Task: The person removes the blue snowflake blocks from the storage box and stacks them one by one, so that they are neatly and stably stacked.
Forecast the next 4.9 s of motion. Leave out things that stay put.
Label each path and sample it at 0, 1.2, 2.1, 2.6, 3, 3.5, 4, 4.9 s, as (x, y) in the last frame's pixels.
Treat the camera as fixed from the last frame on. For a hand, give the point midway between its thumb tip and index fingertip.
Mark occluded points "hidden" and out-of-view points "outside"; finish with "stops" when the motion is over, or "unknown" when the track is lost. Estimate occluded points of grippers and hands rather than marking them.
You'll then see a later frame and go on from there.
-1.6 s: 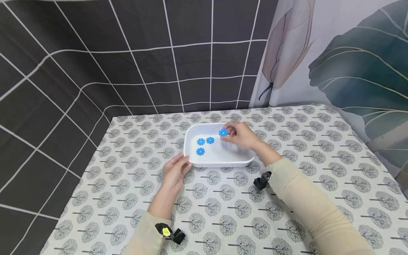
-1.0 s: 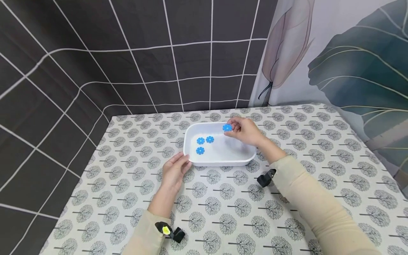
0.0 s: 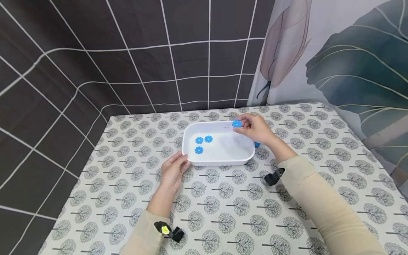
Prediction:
blue snowflake block: (237, 124) (248, 126) (256, 128) (257, 131) (257, 135) (257, 139) (257, 141) (256, 142)
right hand: (239, 126) (250, 127) (258, 129) (260, 133) (260, 137) (259, 141) (258, 143) (256, 124)

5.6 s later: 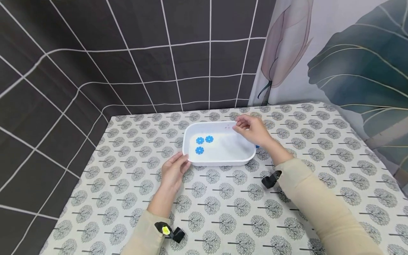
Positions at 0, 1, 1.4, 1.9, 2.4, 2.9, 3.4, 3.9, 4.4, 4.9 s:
right hand: (237, 125) (222, 128) (216, 131) (212, 136) (212, 142) (212, 146) (214, 145) (214, 145) (214, 145) (215, 139)

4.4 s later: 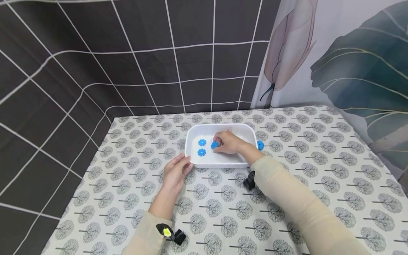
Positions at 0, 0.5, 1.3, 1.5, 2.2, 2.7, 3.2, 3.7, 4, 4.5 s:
blue snowflake block: (215, 145) (215, 139) (219, 134) (221, 133) (232, 129) (238, 127) (243, 126) (248, 126) (251, 126) (255, 127)
right hand: (216, 147) (217, 141) (221, 136) (223, 134) (234, 130) (241, 129) (245, 127) (250, 127) (253, 127) (257, 128)

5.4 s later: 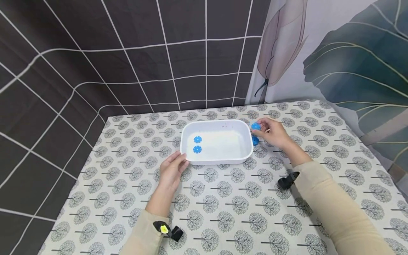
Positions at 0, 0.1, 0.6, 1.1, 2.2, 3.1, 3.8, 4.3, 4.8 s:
blue snowflake block: (256, 127) (256, 128) (255, 136) (255, 139) stops
right hand: (258, 128) (258, 129) (258, 138) (257, 141) (256, 122) (241, 120) (229, 123) (221, 126) (213, 130)

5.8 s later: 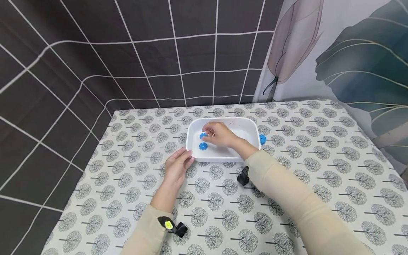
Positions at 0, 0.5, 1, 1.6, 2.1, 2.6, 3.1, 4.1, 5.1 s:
blue snowflake block: (203, 146) (203, 146) (203, 147) (206, 145) (206, 143) (208, 138) (214, 133) (225, 129) (235, 124)
right hand: (205, 136) (204, 145) (206, 148) (207, 147) (207, 146) (209, 141) (216, 136) (227, 131) (237, 127)

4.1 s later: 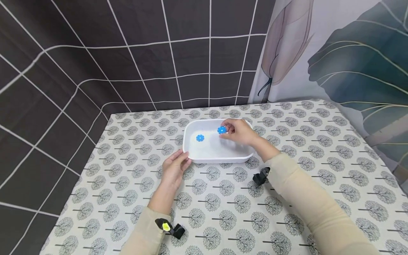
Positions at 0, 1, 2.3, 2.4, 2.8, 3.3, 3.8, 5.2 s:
blue snowflake block: (222, 130) (231, 125) (244, 122) (244, 122) (247, 122) (252, 122) (256, 124) (258, 135)
right hand: (224, 132) (233, 127) (246, 124) (247, 124) (249, 124) (255, 124) (258, 125) (260, 137)

